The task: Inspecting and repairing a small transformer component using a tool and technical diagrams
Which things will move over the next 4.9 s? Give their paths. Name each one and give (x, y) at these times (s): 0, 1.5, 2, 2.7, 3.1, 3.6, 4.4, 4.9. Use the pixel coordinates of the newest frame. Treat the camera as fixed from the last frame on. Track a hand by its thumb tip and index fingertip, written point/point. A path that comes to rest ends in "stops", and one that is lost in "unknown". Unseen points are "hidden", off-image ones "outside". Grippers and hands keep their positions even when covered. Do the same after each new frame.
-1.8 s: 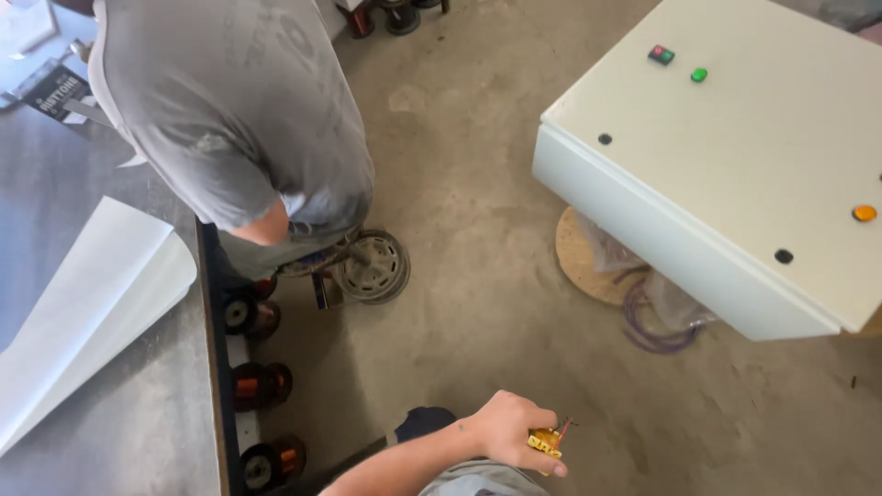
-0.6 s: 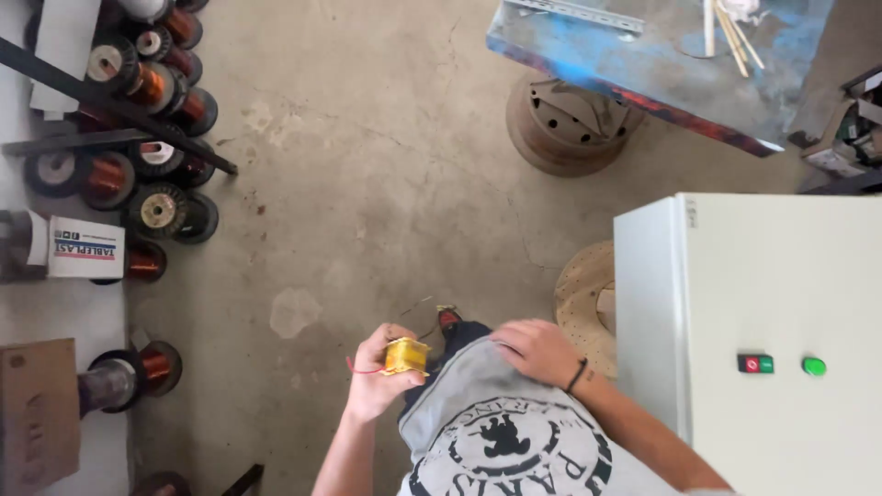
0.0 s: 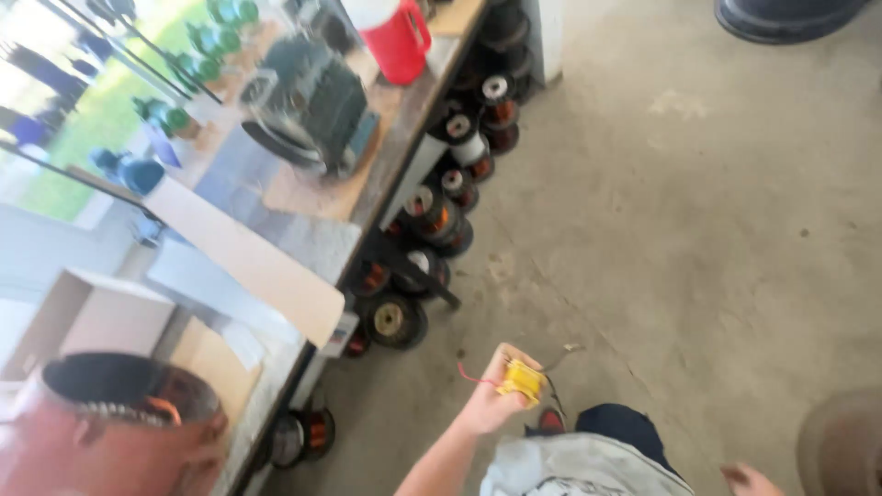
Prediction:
small yellow transformer coil with wire leads: (522, 380) outside outside outside outside outside outside outside
left hand: (526, 404)/(533, 372) outside outside outside outside outside outside outside
right hand: (697, 443)/(686, 429) outside outside outside outside outside outside outside

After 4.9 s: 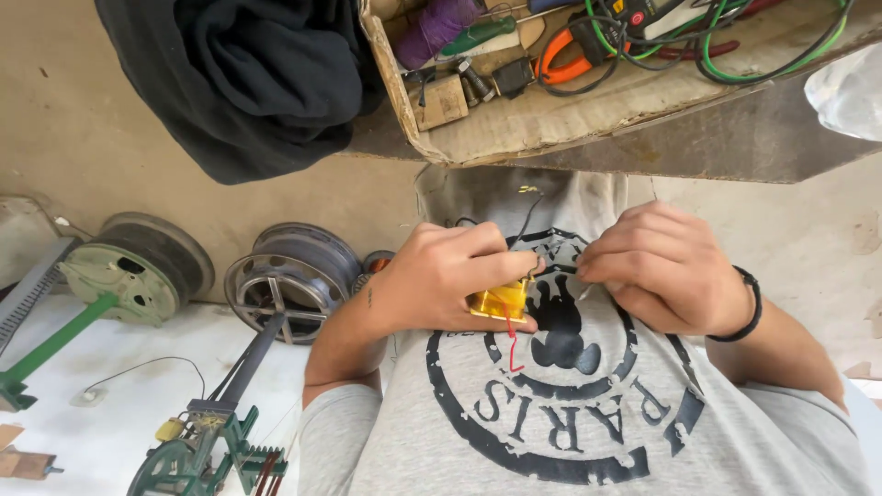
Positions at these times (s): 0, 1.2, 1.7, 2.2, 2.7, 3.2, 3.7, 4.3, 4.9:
thin metal blade tool: (590, 288) (544, 293) (544, 299) (546, 296) (544, 296) stops
left hand: (535, 327)/(533, 264) (539, 324)/(541, 282) (540, 333)/(544, 291) (543, 331)/(546, 286) (541, 331)/(543, 289) (542, 335)/(546, 291) (541, 338)/(539, 295) stops
right hand: (612, 281)/(583, 275) (553, 286)/(555, 286) (546, 299)/(556, 296) (557, 292)/(560, 287) (555, 286)/(562, 293) (555, 292)/(563, 293) (550, 294)/(561, 299) (555, 289)/(563, 297) (553, 285)/(567, 299)

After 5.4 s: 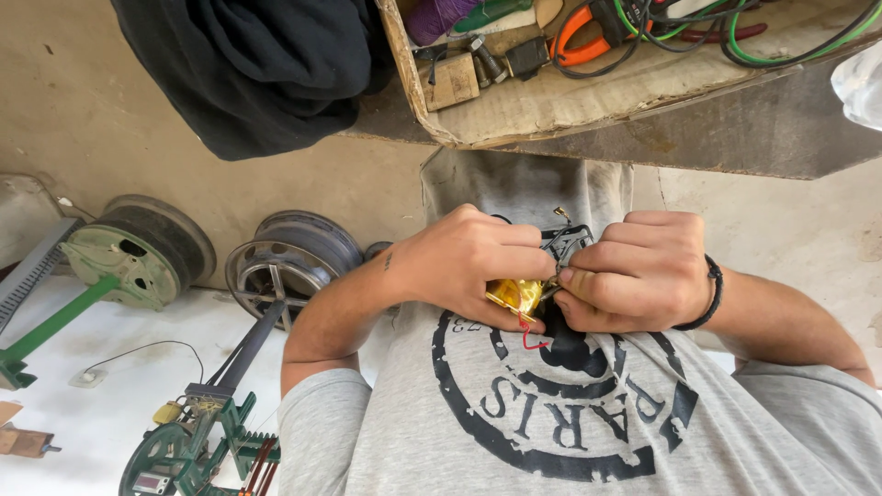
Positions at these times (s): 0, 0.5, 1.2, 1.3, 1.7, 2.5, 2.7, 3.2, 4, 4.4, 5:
small yellow transformer coil with wire leads: (515, 295) (519, 293) (519, 293) (519, 292) (520, 291) (525, 288) (528, 287) (529, 275) (526, 276) (527, 274) (514, 274)
thin metal blade tool: (553, 289) (557, 292) (557, 291) (556, 292) (554, 290) (555, 294) (558, 294) (580, 311) (567, 312) (579, 304) (597, 296)
left hand: (546, 332)/(551, 283) (544, 333)/(551, 284) (545, 323)/(533, 279) (543, 322)/(529, 278) (543, 322)/(531, 278) (538, 339)/(539, 286) (541, 342)/(539, 289) (551, 322)/(564, 265) (558, 321)/(552, 256) stops
right hand: (558, 273)/(576, 286) (561, 282)/(572, 280) (562, 296)/(577, 280) (562, 297)/(577, 282) (556, 290)/(577, 281) (563, 297)/(579, 286) (563, 280)/(583, 293) (572, 279)/(569, 275) (558, 280)/(556, 270) (553, 279)/(552, 270) (570, 281)/(571, 279)

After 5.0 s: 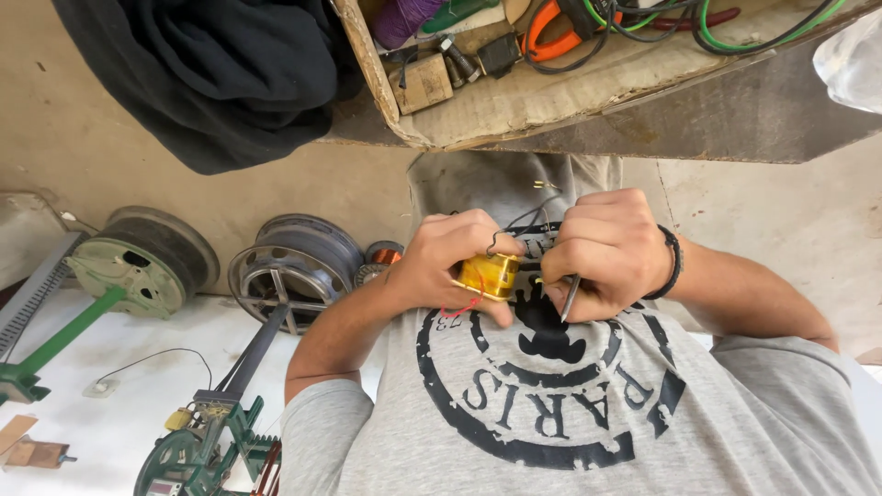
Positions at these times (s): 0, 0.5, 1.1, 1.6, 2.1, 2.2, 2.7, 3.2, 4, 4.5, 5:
small yellow transformer coil with wire leads: (489, 274) (483, 276) (488, 277) (496, 283) (499, 297) stops
thin metal blade tool: (572, 293) (670, 217) (658, 235) (597, 281) (532, 284) (532, 285) (532, 287) (532, 293) stops
left hand: (515, 327)/(521, 252) (486, 330)/(517, 257) (498, 332)/(521, 256) (528, 330)/(533, 257) (535, 328)/(536, 267) (536, 329)/(533, 268) (539, 331)/(530, 274) (538, 338)/(522, 280) (535, 342)/(529, 281) (533, 341)/(522, 281) (528, 347)/(515, 283)
right hand: (544, 280)/(546, 277) (619, 179)/(649, 195) (613, 209)/(647, 209) (602, 310)/(582, 255) (540, 281)/(546, 266) (541, 283)/(545, 267) (540, 291)/(548, 274) (533, 296)/(546, 278) (538, 296)/(547, 278) (535, 295)/(548, 278) (526, 302)/(549, 282)

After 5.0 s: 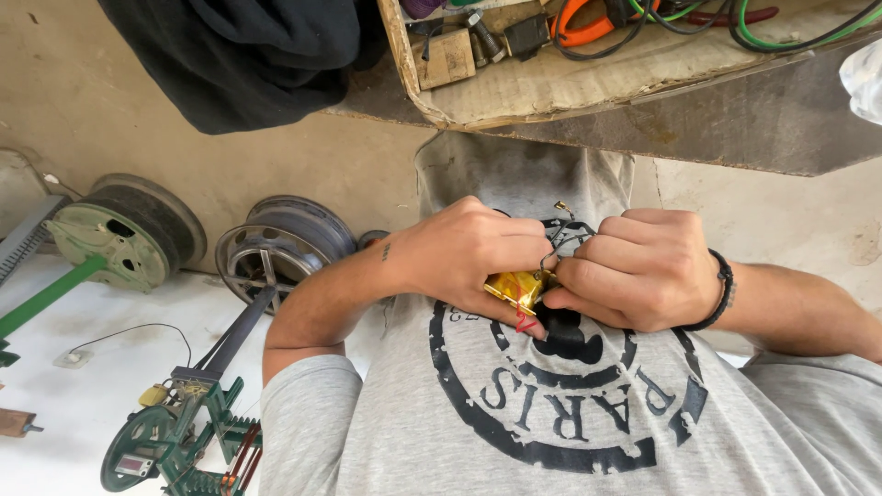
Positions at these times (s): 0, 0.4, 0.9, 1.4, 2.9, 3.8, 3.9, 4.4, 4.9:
thin metal blade tool: (547, 287) (550, 286) (546, 284) (548, 284) (541, 288) (546, 330) (540, 331) (561, 334) (570, 317)
left hand: (540, 339)/(532, 273) (541, 337)/(547, 275) (537, 333)/(548, 270) (539, 334)/(546, 274) (524, 343)/(534, 284) (529, 334)/(527, 268) (529, 335)/(525, 270) (522, 331)/(535, 274) (523, 320)/(547, 264)
right hand: (544, 292)/(567, 274) (553, 288)/(567, 270) (544, 288)/(565, 271) (547, 288)/(566, 271) (536, 295)/(565, 281) (531, 289)/(536, 289) (527, 291)/(535, 290) (539, 296)/(537, 291) (552, 294)/(542, 288)

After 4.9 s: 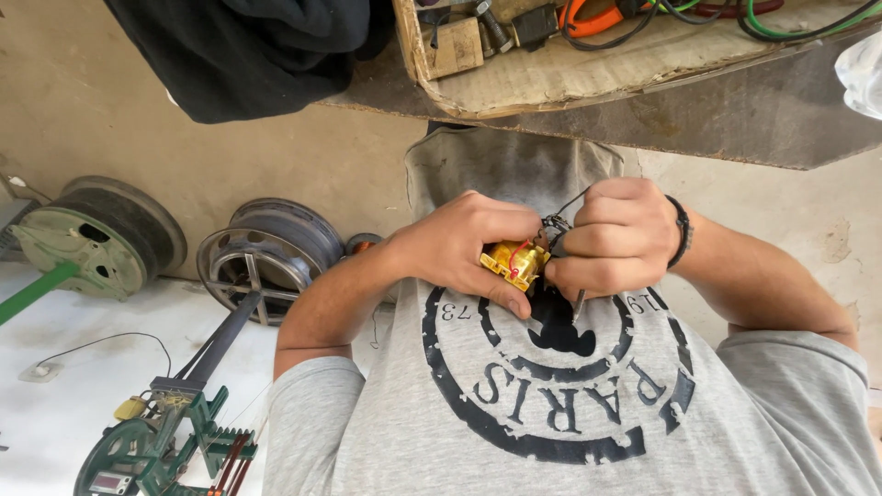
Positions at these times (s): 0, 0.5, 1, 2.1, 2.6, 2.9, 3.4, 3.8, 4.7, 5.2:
small yellow transformer coil with wire leads: (514, 262) (512, 257) (511, 256) (499, 245) (511, 265) stops
thin metal blade tool: (579, 302) (571, 302) (567, 290) (708, 184) (565, 254) (545, 260) (546, 259) (544, 261) (586, 305) (560, 304)
left hand: (527, 308)/(551, 251) (526, 303)/(537, 253) (525, 303)/(525, 252) (495, 283)/(523, 247) (524, 315)/(535, 258) (528, 324)/(536, 258) (528, 322)/(535, 255) (531, 324)/(527, 254) (550, 318)/(542, 245) (544, 308)/(532, 245)
right hand: (560, 278)/(548, 274) (537, 268)/(534, 271) (541, 268)/(543, 263) (652, 136)/(696, 160) (566, 260)/(580, 236) (553, 260)/(557, 250) (551, 258)/(559, 249) (548, 261)/(558, 251) (552, 261)/(555, 257) (538, 257)/(545, 254)

